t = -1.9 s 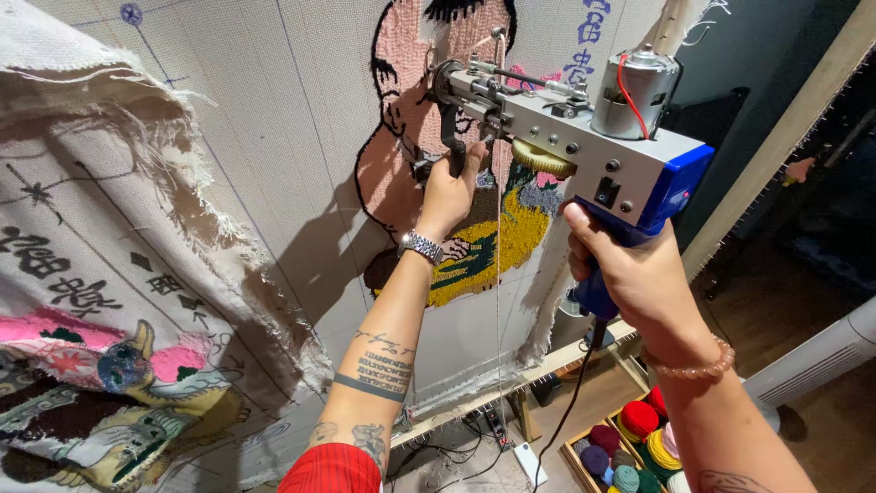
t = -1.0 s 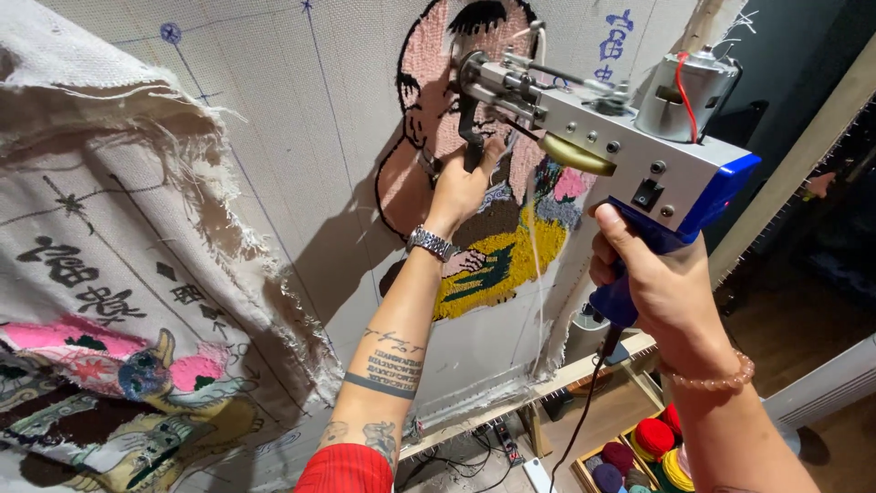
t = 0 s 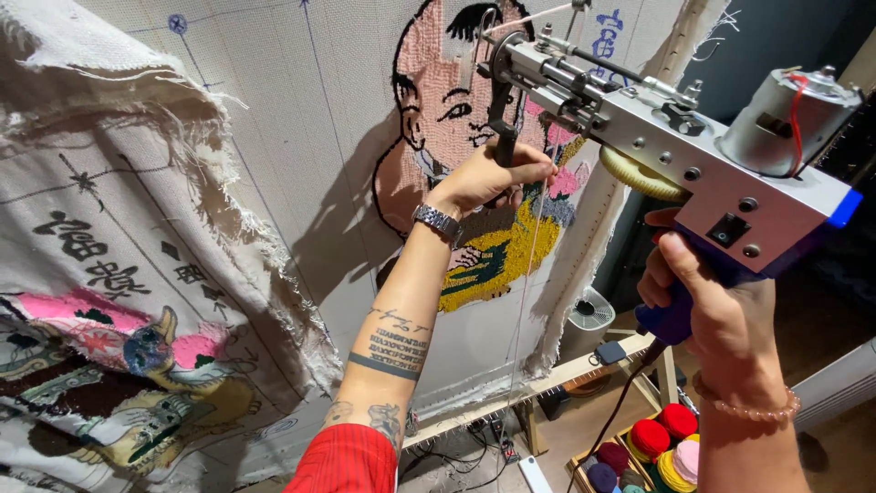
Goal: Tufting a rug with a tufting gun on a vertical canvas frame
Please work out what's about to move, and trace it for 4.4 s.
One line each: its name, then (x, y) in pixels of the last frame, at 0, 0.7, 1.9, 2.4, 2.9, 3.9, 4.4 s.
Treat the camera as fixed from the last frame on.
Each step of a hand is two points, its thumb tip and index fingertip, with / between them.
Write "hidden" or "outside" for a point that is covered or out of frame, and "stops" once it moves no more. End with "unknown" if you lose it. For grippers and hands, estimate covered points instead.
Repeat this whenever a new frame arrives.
silver and blue tufting gun: (687, 167) (660, 171) (590, 157) (594, 139) (600, 125) (604, 120) (629, 128)
left hand: (549, 172)/(552, 173) (543, 205)/(544, 203) (512, 162)/(508, 154) (513, 148)/(508, 139) (507, 136)/(514, 131) (507, 121)/(511, 121) (513, 131)/(530, 113)
right hand: (669, 239)/(663, 230) (642, 240)/(650, 230) (559, 199)/(572, 231) (563, 182)/(576, 210) (568, 175)/(583, 185) (569, 168)/(583, 183) (597, 186)/(596, 179)

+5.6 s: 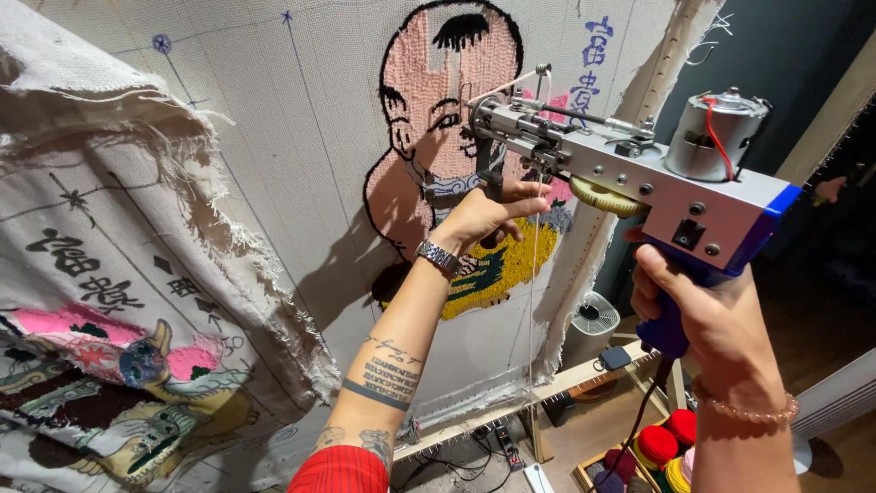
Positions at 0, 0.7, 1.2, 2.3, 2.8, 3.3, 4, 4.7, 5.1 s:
silver and blue tufting gun: (660, 189) (638, 178) (615, 167) (576, 176) (583, 163) (585, 144) (589, 139) (596, 134) (598, 129)
left hand: (545, 206)/(548, 190) (520, 215)/(516, 213) (515, 183)/(518, 187) (501, 179)/(506, 169) (503, 172)/(501, 160) (494, 157)/(503, 153) (495, 147)/(505, 142) (497, 135)/(503, 139) (489, 131)/(474, 169)
right hand: (642, 252)/(653, 238) (618, 242)/(628, 230) (594, 226)/(596, 222) (553, 232)/(569, 231) (547, 208)/(558, 243) (555, 194)/(574, 202) (556, 191)/(573, 208) (558, 184)/(567, 196) (558, 179)/(563, 191)

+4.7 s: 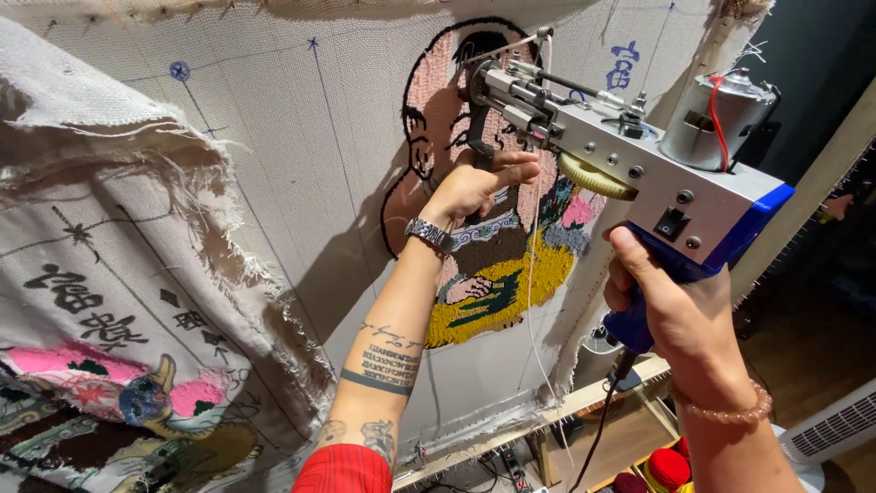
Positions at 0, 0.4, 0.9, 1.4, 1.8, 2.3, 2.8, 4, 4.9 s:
silver and blue tufting gun: (649, 175) (650, 169) (661, 165) (724, 199) (767, 223) (713, 227) (688, 215) (646, 196) (667, 176)
left hand: (534, 171)/(534, 172) (522, 165)/(501, 202) (538, 158)/(547, 149) (564, 193)/(574, 193) (590, 221)/(601, 208) (574, 245)/(574, 244) (563, 226)/(566, 226) (529, 183)/(533, 196) (538, 168)/(544, 159)
right hand: (615, 234)/(624, 246) (615, 228)/(619, 240) (628, 225)/(618, 229) (700, 270)/(709, 261) (744, 297)/(708, 277) (698, 302)/(698, 283) (672, 289)/(669, 285) (619, 257)/(624, 266) (639, 239)/(622, 237)

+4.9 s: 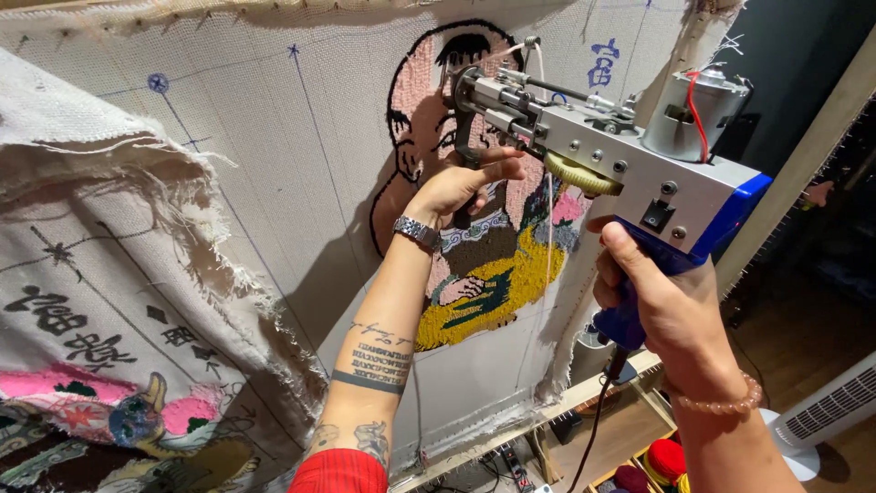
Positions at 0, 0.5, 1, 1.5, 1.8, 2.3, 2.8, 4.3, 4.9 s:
silver and blue tufting gun: (635, 168) (636, 164) (650, 158) (734, 207) (763, 239) (711, 229) (679, 214) (658, 227) (674, 225)
left hand: (514, 166)/(521, 157) (514, 159)/(523, 150) (525, 150)/(534, 141) (568, 211)/(580, 206) (592, 246)/(595, 245) (576, 260)/(573, 248) (556, 250)/(557, 235) (532, 228)/(539, 216) (540, 230)/(548, 217)
right hand: (608, 231)/(594, 230) (608, 227)/(602, 230) (621, 219)/(608, 229) (719, 287)/(690, 277) (761, 320)/(722, 287) (708, 307)/(710, 297) (673, 287)/(662, 273) (640, 291)/(648, 291) (656, 292)/(658, 280)

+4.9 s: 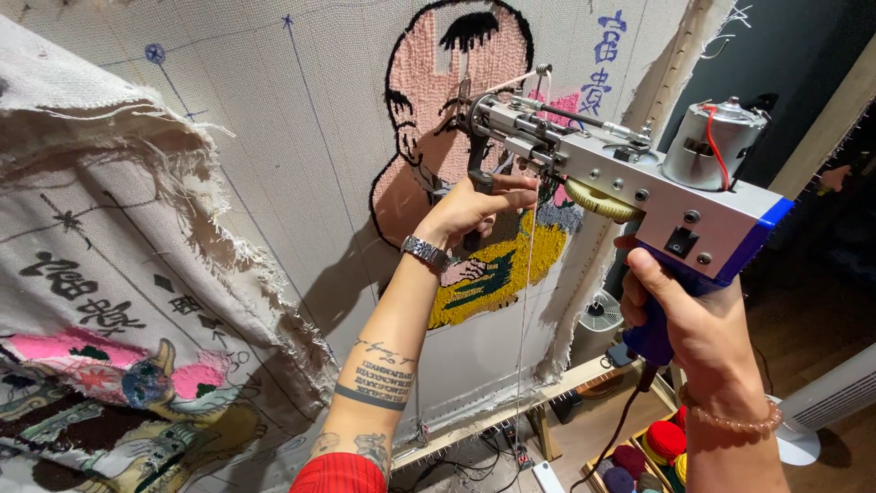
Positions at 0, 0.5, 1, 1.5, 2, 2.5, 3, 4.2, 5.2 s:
silver and blue tufting gun: (657, 193) (646, 188) (601, 181) (606, 181) (607, 174) (611, 155) (620, 151) (640, 140) (734, 218)
left hand: (528, 200)/(538, 188) (524, 196)/(533, 184) (514, 173)/(510, 163) (510, 173)/(508, 162) (509, 167)/(507, 157) (510, 151)/(508, 144) (509, 152)/(515, 147) (517, 139)/(525, 125) (587, 203)/(584, 201)
right hand: (633, 257)/(637, 246) (625, 251)/(617, 243) (572, 234)/(577, 260) (576, 230)/(583, 263) (578, 226)/(584, 253) (580, 205)/(590, 234) (593, 212)/(593, 223) (610, 198)/(608, 197) (724, 289)/(698, 257)

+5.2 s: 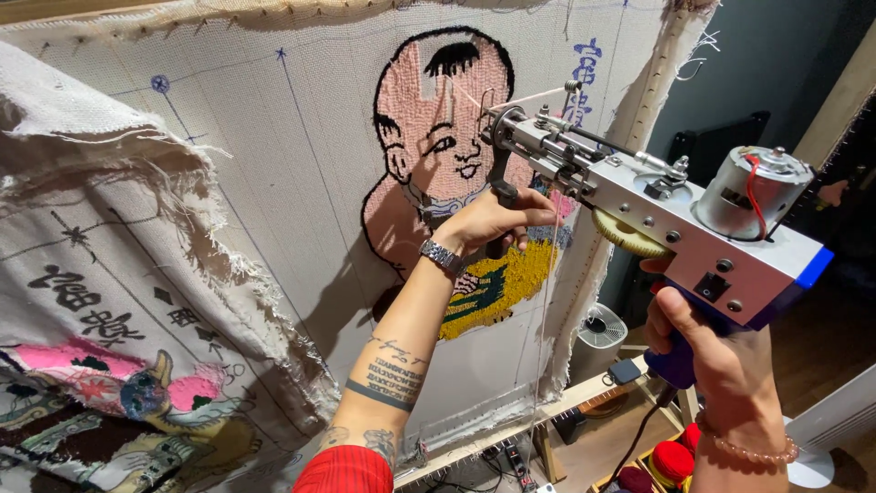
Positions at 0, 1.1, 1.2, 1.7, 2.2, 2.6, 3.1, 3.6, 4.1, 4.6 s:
silver and blue tufting gun: (682, 229) (715, 295) (714, 302) (670, 347) (652, 370) (680, 396) (727, 410) (723, 389) (719, 376) (711, 362)
left hand: (552, 217)/(552, 215) (585, 280)/(595, 279) (581, 296)/(590, 294) (550, 349)/(553, 343) (533, 405)/(542, 403) (570, 431)/(559, 428) (602, 449)/(596, 446) (587, 441)/(594, 435) (566, 415)/(592, 407) (577, 412)/(576, 419)
right hand: (668, 293)/(649, 265) (707, 356)/(723, 398) (704, 368)/(728, 408) (683, 403)/(688, 406) (686, 410)/(699, 408) (710, 451)/(719, 446) (744, 463)/(765, 467) (734, 446)/(751, 450) (730, 433)/(746, 440) (724, 416)/(741, 413)

